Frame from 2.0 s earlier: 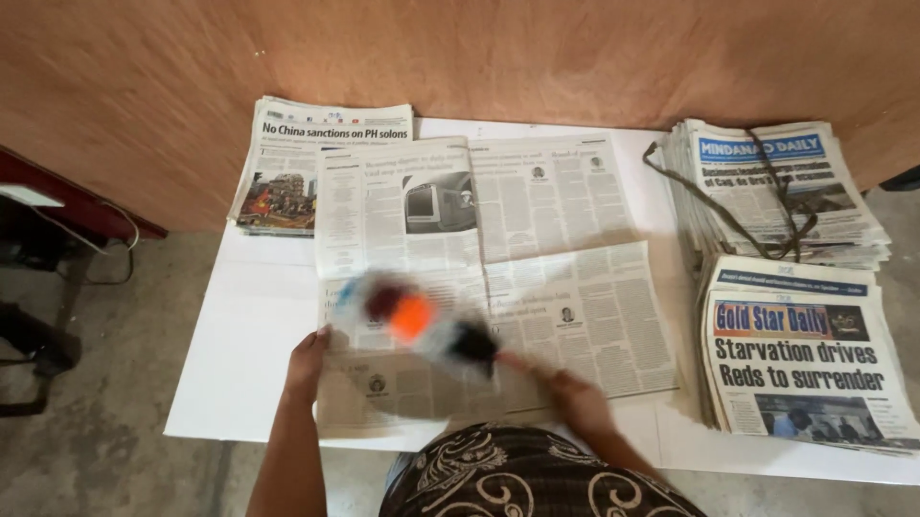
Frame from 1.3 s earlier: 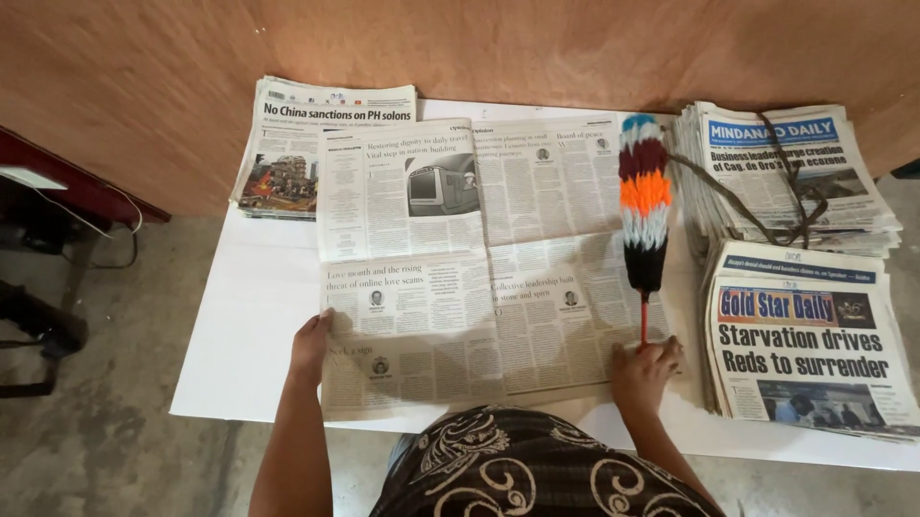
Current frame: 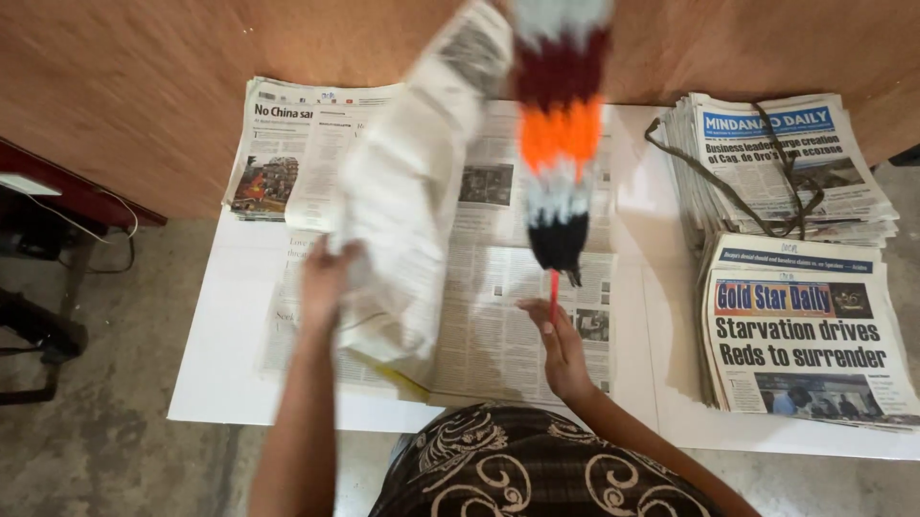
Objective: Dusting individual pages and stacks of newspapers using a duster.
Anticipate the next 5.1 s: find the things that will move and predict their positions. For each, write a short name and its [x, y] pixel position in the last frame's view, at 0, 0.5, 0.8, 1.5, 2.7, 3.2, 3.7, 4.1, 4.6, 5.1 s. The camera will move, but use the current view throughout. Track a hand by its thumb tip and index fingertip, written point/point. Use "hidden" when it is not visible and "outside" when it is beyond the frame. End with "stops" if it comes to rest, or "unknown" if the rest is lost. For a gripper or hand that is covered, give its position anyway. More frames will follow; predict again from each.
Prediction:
multicolored duster with red handle: [558, 165] [578, 201] [535, 196] [621, 179] [586, 255] [467, 328] [618, 229] [581, 207] [406, 242] [581, 204]
open broadsheet newspaper: [467, 256] [491, 251] [503, 251] [504, 250] [502, 253] [504, 251] [501, 251] [502, 251] [473, 249] [492, 249]
left hand: [362, 244]/[338, 242] [342, 311]/[333, 315] [352, 314]/[338, 309] [350, 314]/[337, 315] [340, 314]/[337, 315] [340, 310]/[339, 313] [338, 312]/[336, 315] [350, 315]/[328, 301] [499, 293]/[485, 271] [338, 312]/[331, 305]
right hand: [546, 320]/[524, 301] [600, 313]/[608, 290] [557, 330]/[557, 317] [620, 290]/[622, 265] [645, 375]/[645, 344] [592, 393]/[576, 364] [614, 349]/[638, 353] [609, 348]/[615, 341] [518, 354]/[523, 342] [604, 333]/[602, 329]

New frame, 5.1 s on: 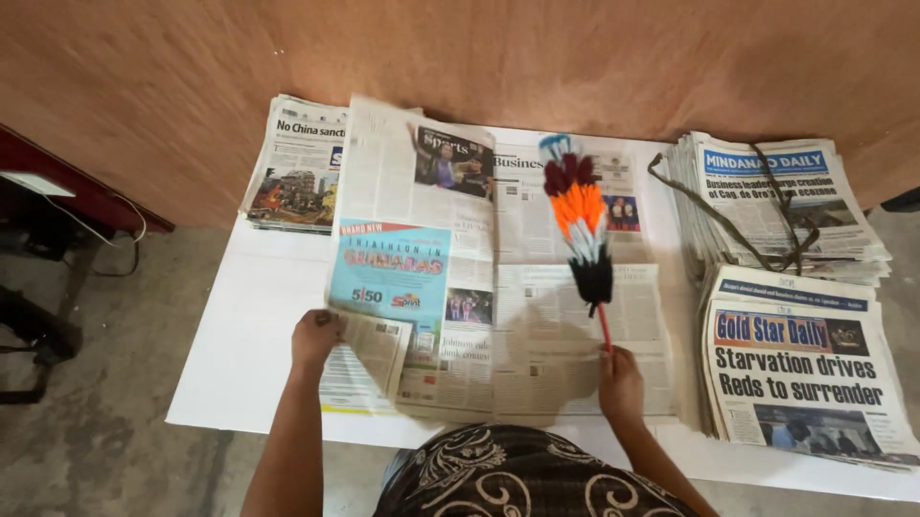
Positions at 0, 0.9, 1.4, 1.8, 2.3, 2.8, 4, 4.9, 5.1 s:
multicolored duster with red handle: [582, 230] [599, 215] [428, 264] [510, 256] [616, 253] [521, 262] [637, 228] [575, 161] [615, 151]
open broadsheet newspaper: [494, 270] [500, 274] [498, 277] [499, 276] [496, 274] [496, 273] [495, 275] [477, 271] [473, 275]
left hand: [340, 326]/[333, 319] [348, 340]/[335, 330] [350, 337]/[328, 325] [339, 334]/[326, 324] [331, 333]/[322, 324] [333, 333]/[330, 324] [379, 333]/[359, 310] [528, 318]/[518, 289] [564, 316]/[557, 302]
right hand: [603, 357]/[601, 353] [621, 323]/[616, 305] [537, 343]/[525, 330] [587, 363]/[578, 341] [641, 372]/[645, 354] [602, 353]/[595, 332] [615, 370]/[638, 367] [553, 334]/[587, 337] [547, 345]/[585, 341]

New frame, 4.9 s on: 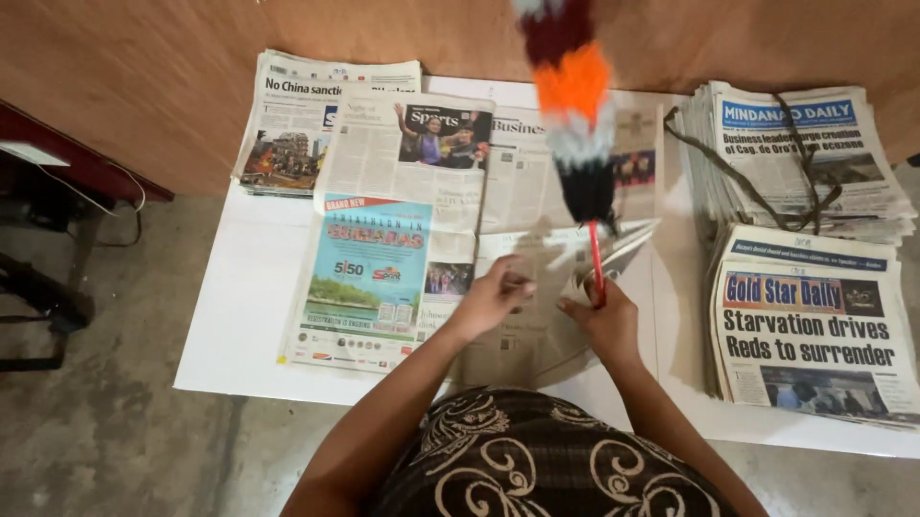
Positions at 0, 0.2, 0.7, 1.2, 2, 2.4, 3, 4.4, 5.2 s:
multicolored duster with red handle: [579, 122] [622, 109] [639, 110] [648, 108] [702, 169] [658, 166] [605, 199] [482, 265] [541, 251]
open broadsheet newspaper: [477, 241] [473, 245] [476, 239] [475, 242] [496, 240] [489, 240] [508, 235] stops
left hand: [529, 288]/[520, 259] [567, 286]/[560, 271] [568, 298]/[563, 288] [567, 288]/[558, 282] [351, 301]/[348, 293] [333, 296]/[324, 300] [340, 293]/[339, 296] stops
right hand: [556, 304]/[591, 306] [549, 315]/[588, 310] [570, 301]/[596, 316] [560, 313]/[605, 316] [665, 323]/[675, 329] [617, 314]/[625, 326] [622, 316]/[624, 316] [584, 346]/[576, 330] [623, 354]/[623, 346]

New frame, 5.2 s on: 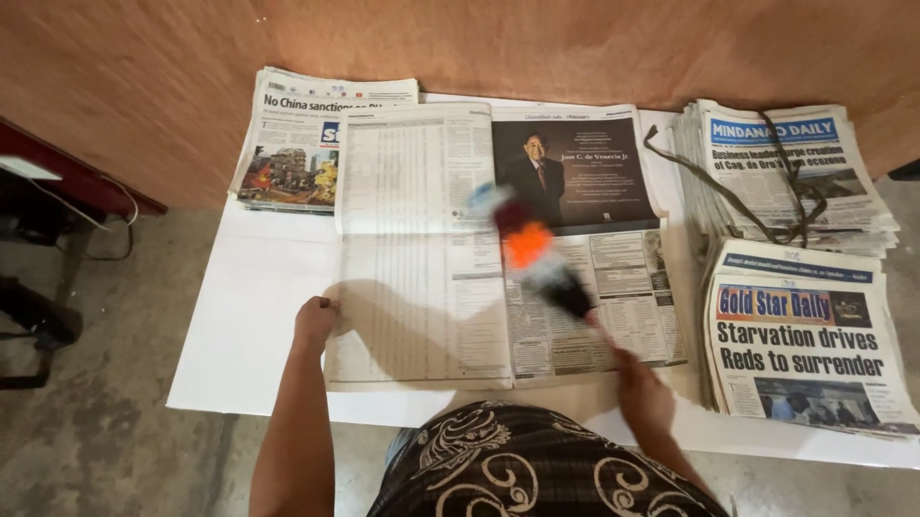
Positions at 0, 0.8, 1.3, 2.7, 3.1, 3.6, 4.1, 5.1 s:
multicolored duster with red handle: [539, 261] [634, 225] [614, 218] [649, 200] [748, 192] [656, 149] [615, 153] [540, 158]
open broadsheet newspaper: [502, 241] [505, 243] [496, 246] [480, 256] stops
left hand: [333, 304]/[332, 306] [338, 305]/[332, 306] [420, 322]/[420, 292] [443, 353]/[444, 325] [443, 348]/[443, 331] [550, 295]/[520, 256] [531, 291]/[514, 253] [531, 286]/[526, 308]
right hand: [621, 364]/[621, 356] [612, 352]/[640, 356] [620, 352]/[633, 358] [622, 326]/[641, 342] [611, 321]/[620, 330] [542, 336]/[587, 344] [545, 335]/[569, 345] [567, 324]/[557, 321]

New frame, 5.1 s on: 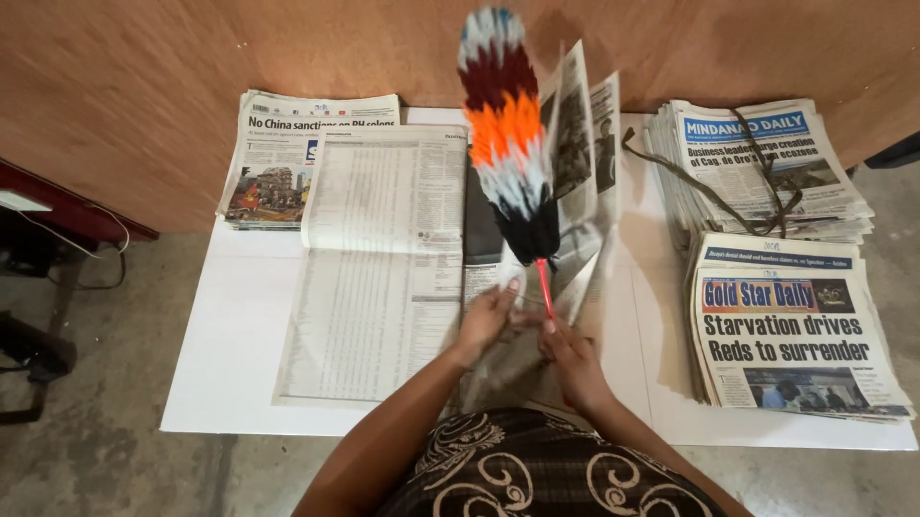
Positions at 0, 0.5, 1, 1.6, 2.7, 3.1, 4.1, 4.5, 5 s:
multicolored duster with red handle: [513, 161] [593, 221] [553, 177] [546, 184] [447, 321] [658, 237] [638, 204] [631, 212] [683, 163]
open broadsheet newspaper: [464, 263] [482, 254] [496, 251] [503, 258] [501, 252] [500, 251] [474, 253] stops
left hand: [514, 286]/[513, 308] [353, 293]/[349, 293] [351, 311]/[341, 314] [356, 318]/[343, 324] [362, 318]/[341, 316] [350, 305]/[343, 302] [345, 324]/[335, 326] [333, 319]/[306, 306] [465, 359]/[476, 333]
right hand: [549, 321]/[541, 319] [596, 333]/[603, 317] [566, 305]/[568, 274] [592, 292]/[593, 295] [571, 383]/[555, 359] [670, 358]/[669, 324] [639, 328]/[648, 338] [615, 327]/[639, 334] [608, 304]/[613, 313]

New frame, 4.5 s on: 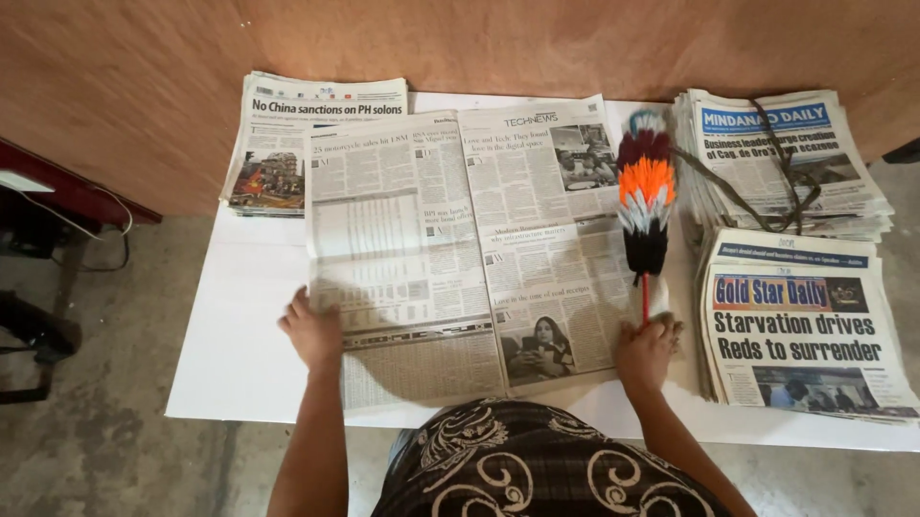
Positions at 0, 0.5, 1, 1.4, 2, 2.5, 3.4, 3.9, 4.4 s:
multicolored duster with red handle: [645, 208] [704, 160] [607, 160] [596, 147] [738, 170] [393, 289] [441, 174] [578, 188] [612, 258]
open broadsheet newspaper: [482, 250] [483, 250] [483, 251] [483, 252] [484, 248] [500, 238] [505, 241] [515, 248] [514, 246]
left hand: [339, 307]/[312, 293] [471, 351]/[483, 326] [519, 317]/[516, 297] [477, 282]/[468, 257] [338, 322]/[323, 321] [351, 319]/[342, 325] [353, 327]/[344, 333] [351, 319]/[345, 324] [346, 313]/[343, 318]
right hand: [623, 324]/[647, 333] [618, 302]/[623, 311] [570, 325]/[598, 333] [578, 318]/[600, 327] [660, 312]/[670, 334] [515, 350]/[499, 326] [529, 274]/[516, 249] [599, 311]/[598, 297] [657, 380]/[653, 362]

